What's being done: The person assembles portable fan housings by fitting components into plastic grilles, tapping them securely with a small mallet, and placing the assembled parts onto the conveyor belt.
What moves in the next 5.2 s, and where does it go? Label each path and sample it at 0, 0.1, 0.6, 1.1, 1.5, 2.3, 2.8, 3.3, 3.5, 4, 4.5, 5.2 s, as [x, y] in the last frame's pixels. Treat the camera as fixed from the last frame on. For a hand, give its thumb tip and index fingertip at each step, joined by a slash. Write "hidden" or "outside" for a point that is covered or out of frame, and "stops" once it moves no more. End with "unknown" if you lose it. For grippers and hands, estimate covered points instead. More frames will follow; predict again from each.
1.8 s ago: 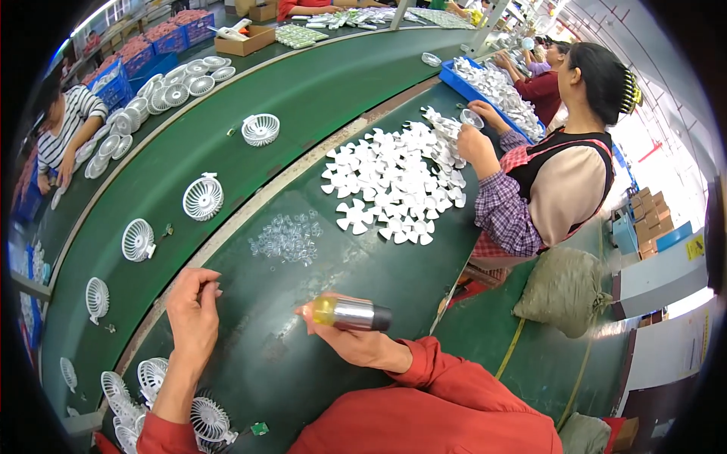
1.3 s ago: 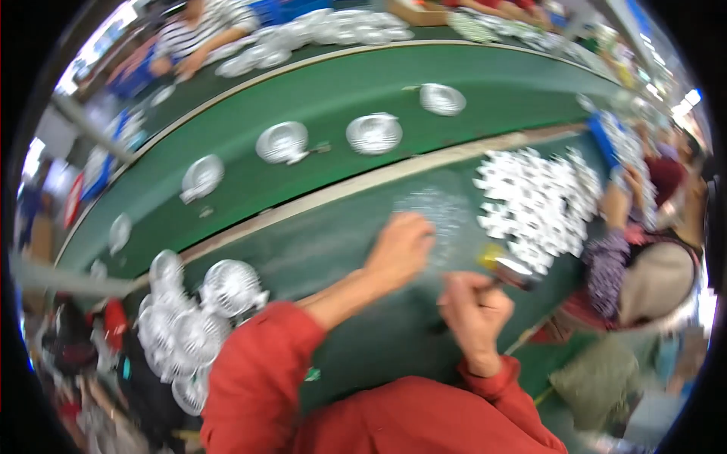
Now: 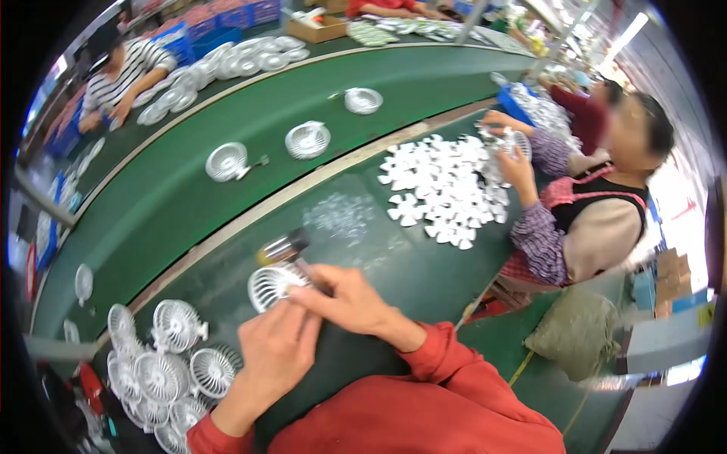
small mallet with yellow and black head: [300, 264] [324, 260] [289, 260] [279, 264] [291, 299] [293, 314] [300, 305] [297, 295] [281, 355] [306, 281] [316, 279] [340, 238]
white fan grille housing: [277, 289] [290, 299] [255, 313] [248, 313] [231, 310] [231, 310] [233, 313] [248, 310] [267, 313] [274, 330] [267, 322] [273, 335]
left hand: [313, 317]/[309, 306] [296, 328]/[293, 313] [270, 326]/[292, 321] [277, 323]/[297, 318] [258, 323]/[276, 321] [264, 323]/[266, 314] [263, 328]/[267, 320] [260, 331]/[271, 327] [258, 330]/[277, 331] [293, 353]/[291, 346] [301, 340]/[292, 322] [301, 355]/[295, 337]
right hand: [296, 294]/[303, 288] [313, 285]/[316, 288] [286, 274]/[293, 295] [272, 281]/[286, 298] [281, 322]/[289, 320] [299, 336]/[298, 324] [302, 335]/[304, 326] [299, 318]/[297, 305] [300, 350]/[288, 341] [297, 319]/[301, 311] [322, 292]/[328, 282] [338, 254]/[349, 256]

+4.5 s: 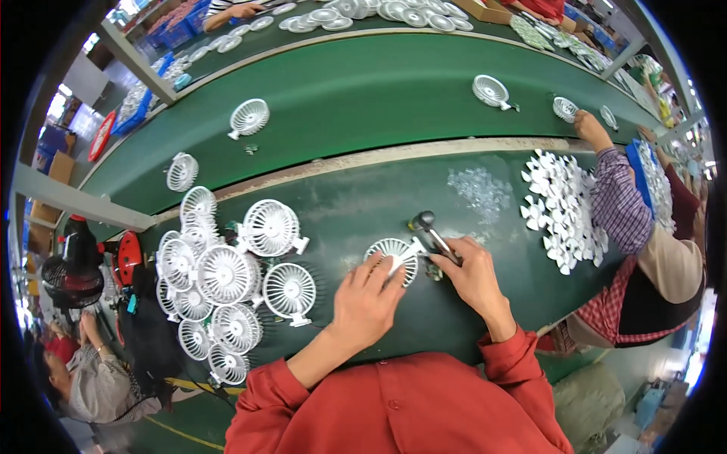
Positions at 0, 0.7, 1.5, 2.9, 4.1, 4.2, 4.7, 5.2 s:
small mallet with yellow and black head: [438, 241] [474, 213] [455, 217] [426, 245] [461, 233] [459, 234] [433, 233] [452, 220]
white fan grille housing: [391, 262] [396, 276] [404, 280] [411, 286] [465, 95] stops
white fan grille housing: [182, 171] [182, 171] [182, 171] [182, 171] [277, 133] [295, 132] [476, 233] [445, 238]
left hand: [398, 293]/[402, 272] [392, 307]/[399, 288] [397, 300]/[382, 254] [395, 303]/[385, 255] [256, 152]/[254, 150] [275, 146]/[269, 147] [415, 227]/[416, 226] [383, 273]/[390, 263]
right hand: [440, 255]/[447, 249] [468, 227]/[474, 233] [441, 242]/[443, 240] [409, 267]/[401, 262] [442, 240]/[434, 246] [441, 241]/[433, 245] [411, 262]/[424, 216] [445, 236]/[431, 252]

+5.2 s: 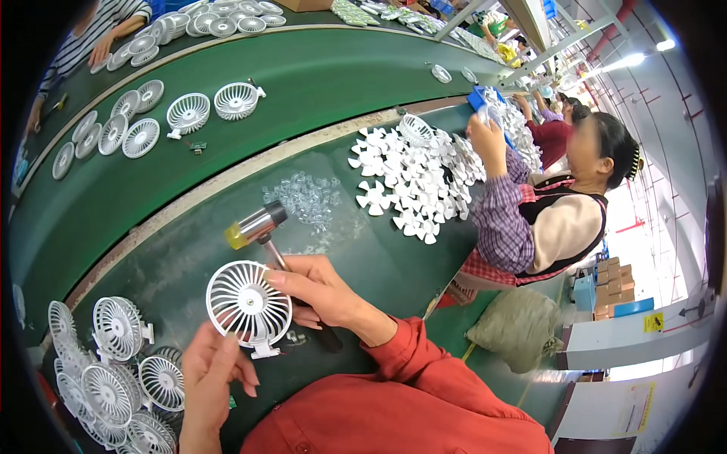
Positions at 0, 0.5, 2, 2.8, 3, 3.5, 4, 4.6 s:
small mallet with yellow and black head: [273, 251] [261, 293] [264, 364] [254, 337] [263, 307] [249, 326] [265, 301] [252, 344]
white fan grille housing: [249, 302] [193, 304] [201, 308] [213, 303] [195, 302] [199, 301] [210, 300] [221, 315]
left hand: [228, 336]/[234, 318] [215, 326]/[220, 316] [237, 339]/[200, 314] [229, 340]/[182, 305] [216, 338]/[185, 306] [216, 335]/[186, 305] [222, 337]/[192, 306] [234, 341]/[209, 310]
right hand: [269, 273]/[266, 293] [254, 314]/[247, 311] [270, 354]/[244, 332] [262, 347]/[247, 325] [258, 332]/[248, 314] [258, 346]/[250, 326] [263, 330]/[265, 319] [259, 341]/[244, 332]

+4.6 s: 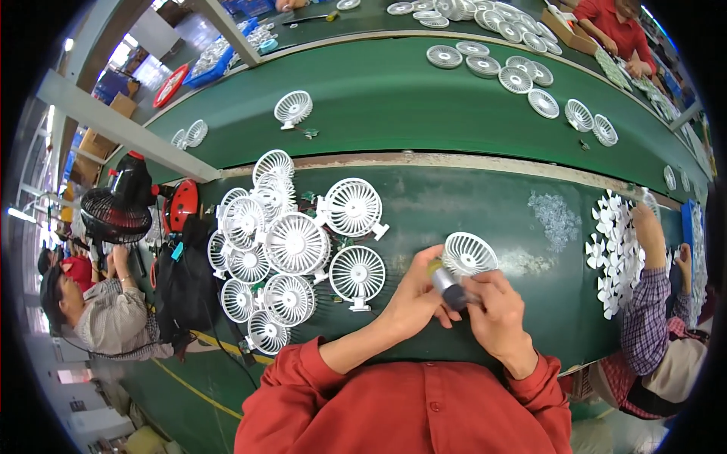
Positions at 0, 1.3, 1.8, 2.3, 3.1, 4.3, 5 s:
small mallet with yellow and black head: [463, 295] [523, 257] [541, 218] [533, 193] [531, 212] hidden [528, 218]
white fan grille housing: [469, 258] [450, 273] [444, 280] [452, 277] [441, 277] stops
left hand: [453, 284]/[443, 249] [452, 304]/[463, 283] [442, 307]/[455, 289] [449, 299]/[455, 282] [407, 257]/[386, 222] [469, 238]/[490, 200] [495, 313]/[511, 297]
right hand: [468, 297]/[468, 282] [524, 275]/[523, 273] [535, 228]/[539, 227] [535, 207]/[537, 202] [513, 226]/[507, 226] [519, 223]/[516, 227] [512, 244]/[511, 247]

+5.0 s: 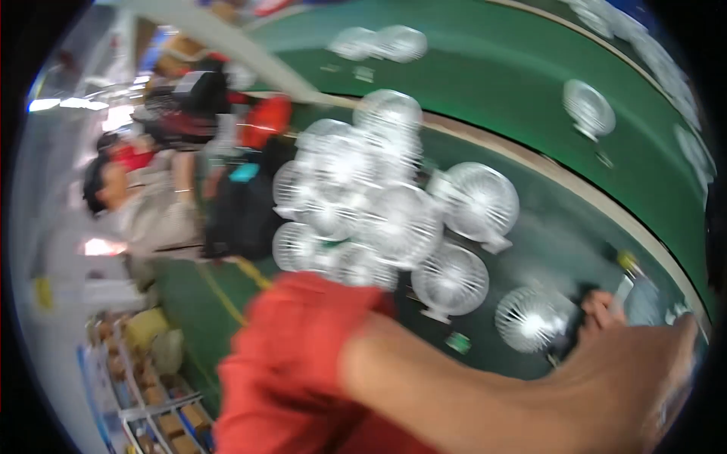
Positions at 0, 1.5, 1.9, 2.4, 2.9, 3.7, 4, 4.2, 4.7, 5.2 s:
small mallet with yellow and black head: [622, 291] [613, 286] [627, 294] [627, 295] [627, 291] [620, 290] [612, 288] [610, 291] [617, 290] [614, 306]
white fan grille housing: [400, 43] [400, 43] [400, 43] [400, 43] [400, 43] [400, 43] [400, 43] [531, 67] [517, 114] [478, 194]
right hand: [597, 307]/[594, 310] [590, 295]/[587, 287] [606, 299]/[600, 293] [606, 302]/[601, 296] [606, 299]/[600, 294] [599, 300]/[593, 302] [591, 299]/[585, 301] [590, 301]/[584, 302] [599, 297]/[591, 296] [599, 313]/[592, 309]

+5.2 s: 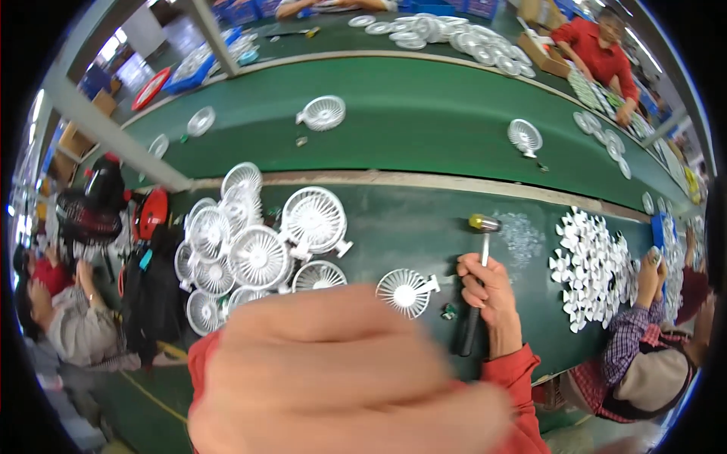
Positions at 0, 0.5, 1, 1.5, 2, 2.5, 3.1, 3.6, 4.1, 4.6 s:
small mallet with yellow and black head: [485, 249] [512, 262] [502, 270] [478, 268] [479, 269] [475, 280] [472, 288] [484, 267] [550, 287] [532, 286]
white fan grille housing: [403, 294] [403, 294] [412, 292] [424, 308] [426, 306] [421, 303] [420, 298] [441, 279] [378, 136] [346, 133]
left hand: [463, 368]/[447, 350] outside [422, 320]/[408, 265] [426, 332]/[423, 276] [429, 332]/[424, 273] [428, 328]/[415, 272] [429, 319]/[409, 269] [440, 304]/[428, 270] [389, 180]/[391, 161] [342, 231]/[323, 184]
right hand: [474, 261]/[466, 261] [497, 279]/[492, 283] [484, 289]/[476, 289] [464, 284]/[453, 289] [463, 283]/[451, 290] [452, 298]/[446, 289] [453, 302]/[451, 302] [465, 279]/[461, 277] [519, 277]/[510, 277] [507, 283]/[498, 282]

